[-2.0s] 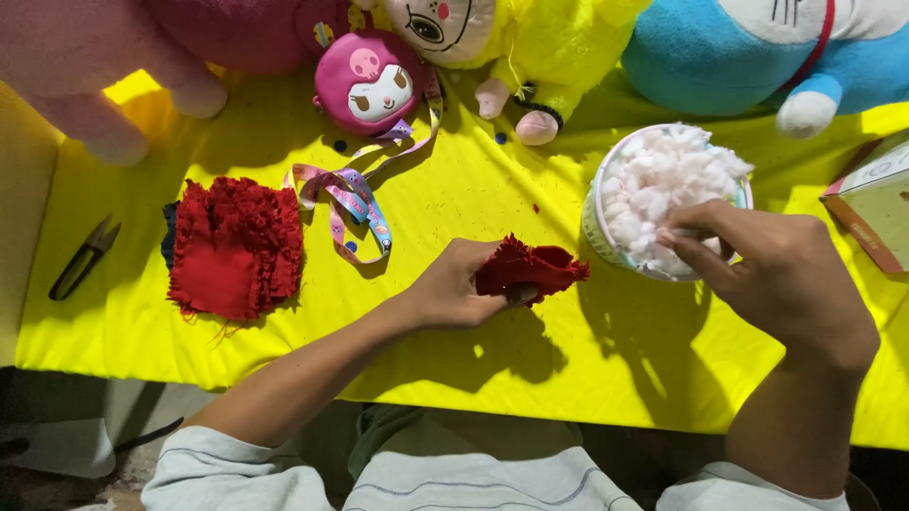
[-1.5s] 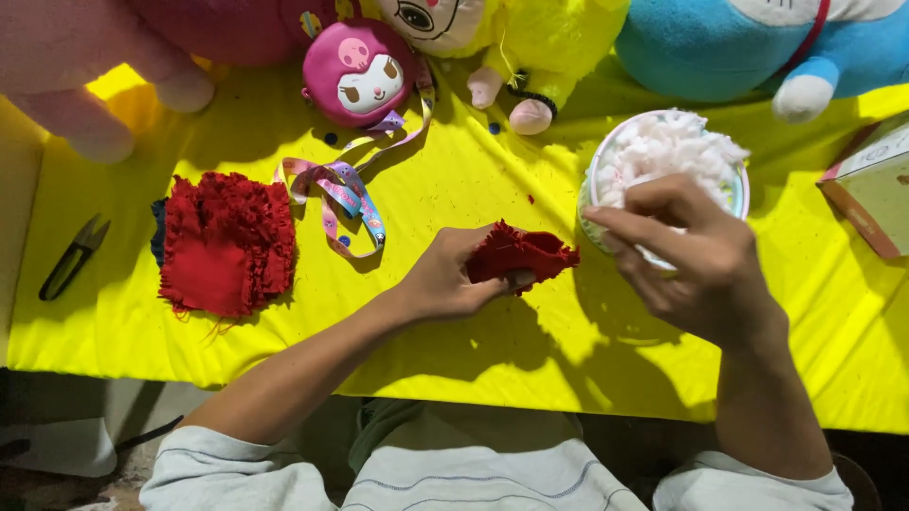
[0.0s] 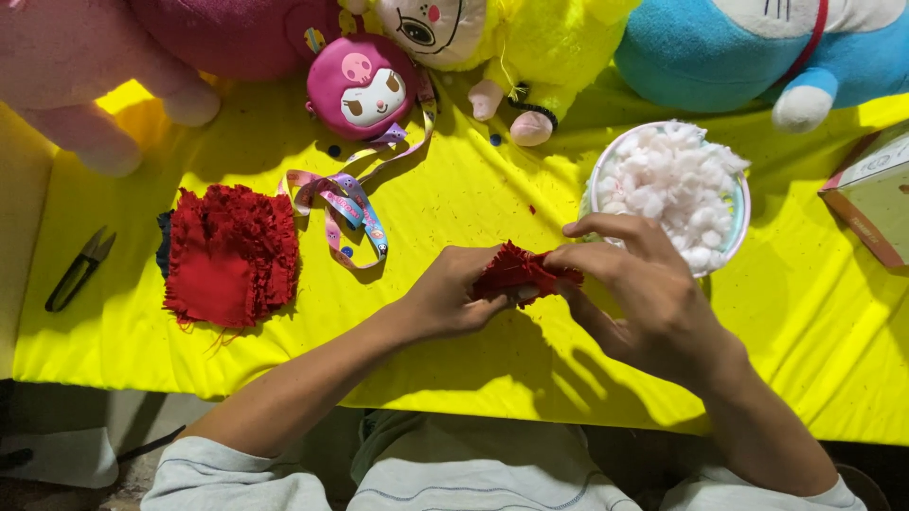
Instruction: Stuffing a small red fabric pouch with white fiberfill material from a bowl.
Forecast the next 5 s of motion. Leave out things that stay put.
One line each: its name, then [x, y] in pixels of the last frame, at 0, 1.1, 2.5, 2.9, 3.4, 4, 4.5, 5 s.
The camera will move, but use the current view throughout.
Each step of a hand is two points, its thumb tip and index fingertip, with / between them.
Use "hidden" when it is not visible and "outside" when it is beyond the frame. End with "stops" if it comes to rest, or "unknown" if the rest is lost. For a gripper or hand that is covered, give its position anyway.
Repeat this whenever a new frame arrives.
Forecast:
small red fabric pouch: [523, 273] [525, 285] [524, 291] [522, 288] [521, 288] [517, 288] [526, 290] [520, 280]
left hand: [522, 294]/[537, 281] [524, 296]/[533, 275] [521, 304]/[538, 281] [526, 309]/[534, 289] [524, 305]/[536, 285] [524, 307]/[539, 279] [528, 313]/[544, 276] [534, 310]/[545, 278]
right hand: [562, 286]/[558, 257] [547, 304]/[539, 279] [553, 325]/[530, 291] [546, 326]/[525, 287] [548, 327]/[530, 296] [557, 314]/[552, 283] [563, 298]/[565, 290] [580, 284]/[581, 268]

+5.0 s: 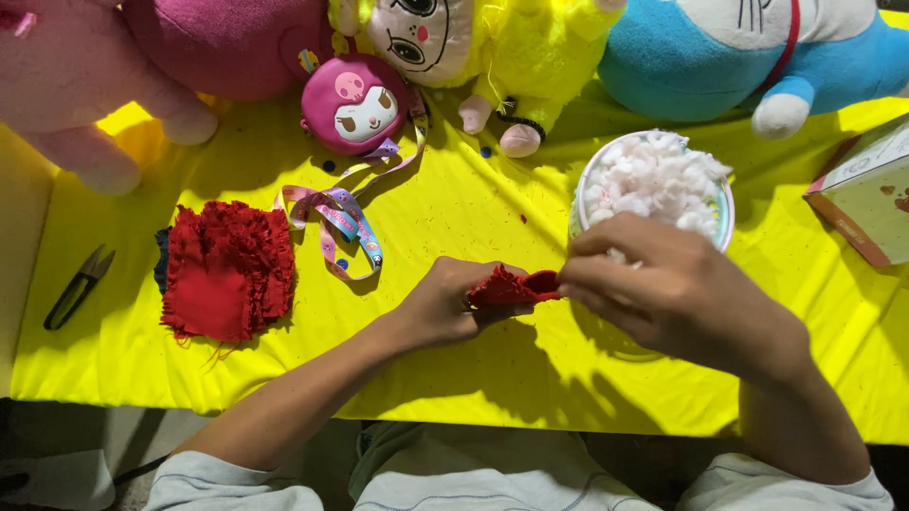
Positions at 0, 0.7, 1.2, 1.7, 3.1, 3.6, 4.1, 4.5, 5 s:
left hand: [526, 317]/[536, 285] [523, 300]/[526, 281] [522, 300]/[517, 291] [523, 298]/[525, 285] stops
right hand: [568, 290]/[568, 274] [635, 252]/[621, 237] [641, 242]/[632, 227] [657, 247]/[634, 236] [665, 197]/[651, 176] [672, 230]/[638, 215] [731, 192]/[687, 192] [673, 249]/[614, 237] [759, 210]/[728, 210]

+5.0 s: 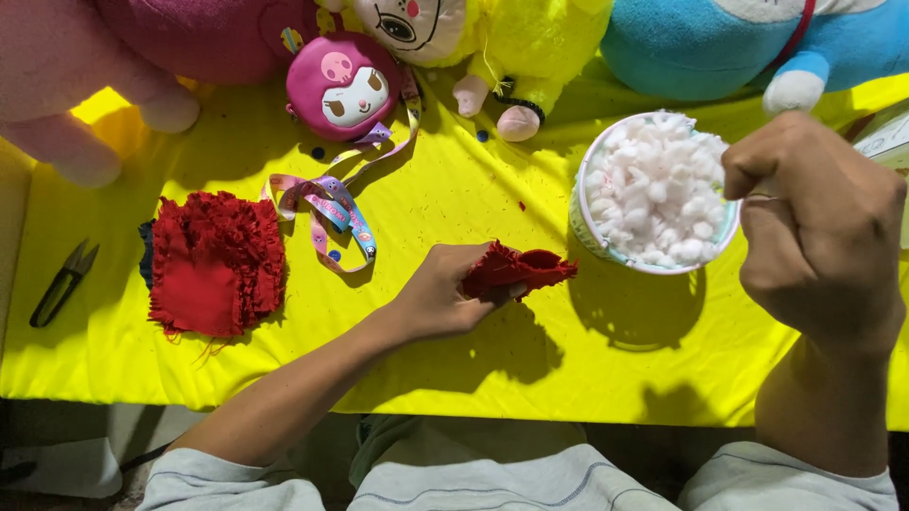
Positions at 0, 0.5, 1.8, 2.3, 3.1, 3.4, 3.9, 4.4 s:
small red fabric pouch: [514, 270] [515, 271] [505, 279] [505, 278] [514, 288] stops
left hand: [518, 292]/[527, 276] [522, 293]/[530, 275] [514, 303]/[528, 270] [514, 297]/[526, 272] [520, 304]/[514, 293] [513, 300]/[527, 276] stops
right hand: [774, 196]/[741, 197] [603, 245]/[579, 226] [544, 294]/[524, 276] [528, 301]/[521, 272] [536, 304]/[530, 284] [540, 315]/[551, 291] [529, 314]/[550, 298] [531, 321]/[540, 306]

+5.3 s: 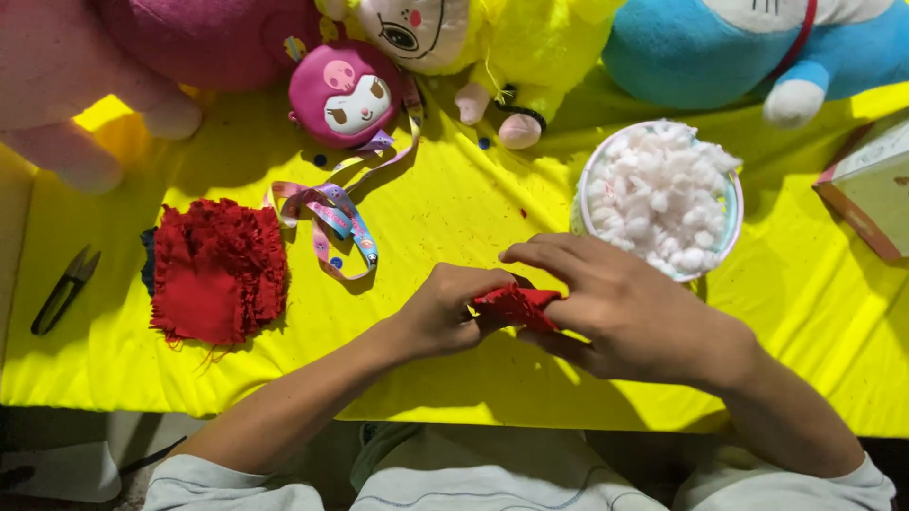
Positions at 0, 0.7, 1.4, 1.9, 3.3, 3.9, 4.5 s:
small red fabric pouch: [514, 305] [514, 287] [516, 285] [516, 279] [521, 286] [517, 284] [506, 295]
left hand: [513, 310]/[521, 295] [521, 311]/[534, 283] [526, 309]/[531, 286] [518, 298]/[520, 288] [522, 303]/[523, 298] [517, 300]/[516, 298] [515, 316]/[533, 281]
right hand: [525, 331]/[541, 311] [561, 290]/[571, 285] [584, 284]/[576, 267] [623, 248]/[635, 230] [657, 241]/[644, 225] [633, 223]/[635, 213] [546, 301]/[543, 284]

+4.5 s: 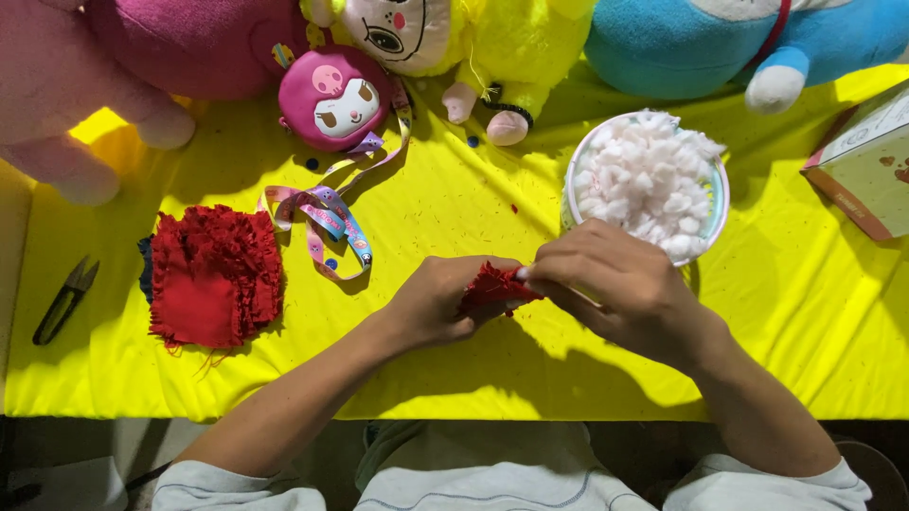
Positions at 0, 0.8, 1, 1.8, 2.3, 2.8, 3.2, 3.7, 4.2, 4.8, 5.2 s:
small red fabric pouch: [497, 288] [502, 294] [505, 300] [509, 295] [509, 302] [515, 302] [510, 296] [513, 292] [513, 290] [513, 286] [512, 279]
left hand: [507, 308]/[523, 273] [510, 309]/[512, 289] [512, 319]/[513, 294] [516, 317]/[518, 294] [511, 323]/[506, 300] [504, 322]/[520, 298] [512, 326]/[515, 305] [518, 324]/[516, 301] [517, 322]/[517, 298] [516, 316]/[521, 294] [514, 311]/[518, 284]
right hand: [534, 289]/[529, 271] [511, 324]/[520, 297] [512, 326]/[514, 298] [527, 317]/[550, 300] [513, 336]/[531, 309] [532, 328]/[575, 330] [537, 310]/[556, 313] [623, 203]/[624, 179] [616, 213]/[610, 184] [617, 217]/[619, 197] [609, 221]/[613, 210]

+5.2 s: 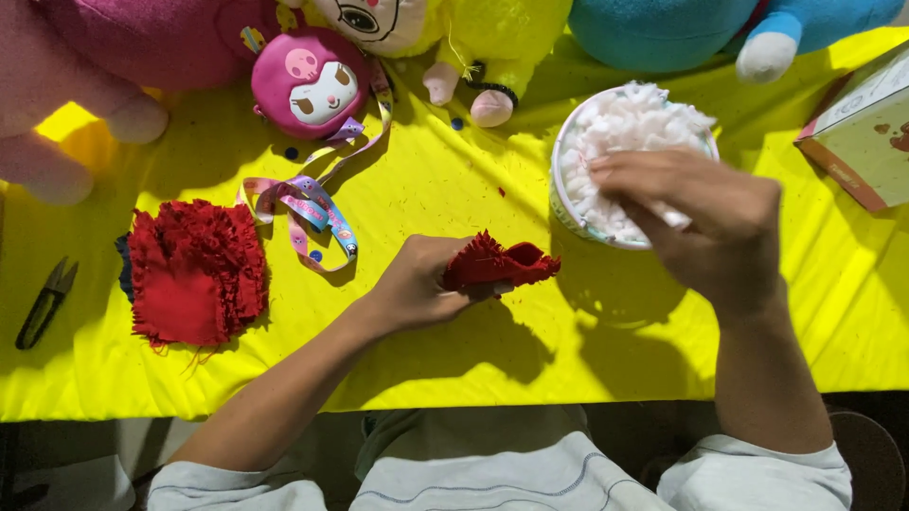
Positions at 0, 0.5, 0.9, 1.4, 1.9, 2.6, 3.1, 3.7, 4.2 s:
small red fabric pouch: [498, 264] [488, 269] [491, 267] [494, 268] [483, 263] [493, 276] [495, 277] [500, 280] [506, 281]
left hand: [502, 297]/[505, 269] [492, 296]/[489, 280] [504, 295]/[500, 280] [500, 299]/[502, 272] [500, 288]/[498, 270] [504, 298]/[492, 283] [494, 290]/[500, 278] [497, 291]/[507, 278] [497, 291]/[514, 267]
right hand: [594, 201]/[598, 189] [547, 280]/[527, 270] [540, 282]/[523, 262] [552, 275]/[535, 257] [523, 275]/[513, 252] [506, 304]/[520, 287] [500, 303]/[525, 284] [509, 305]/[534, 287] [536, 312]/[535, 289]

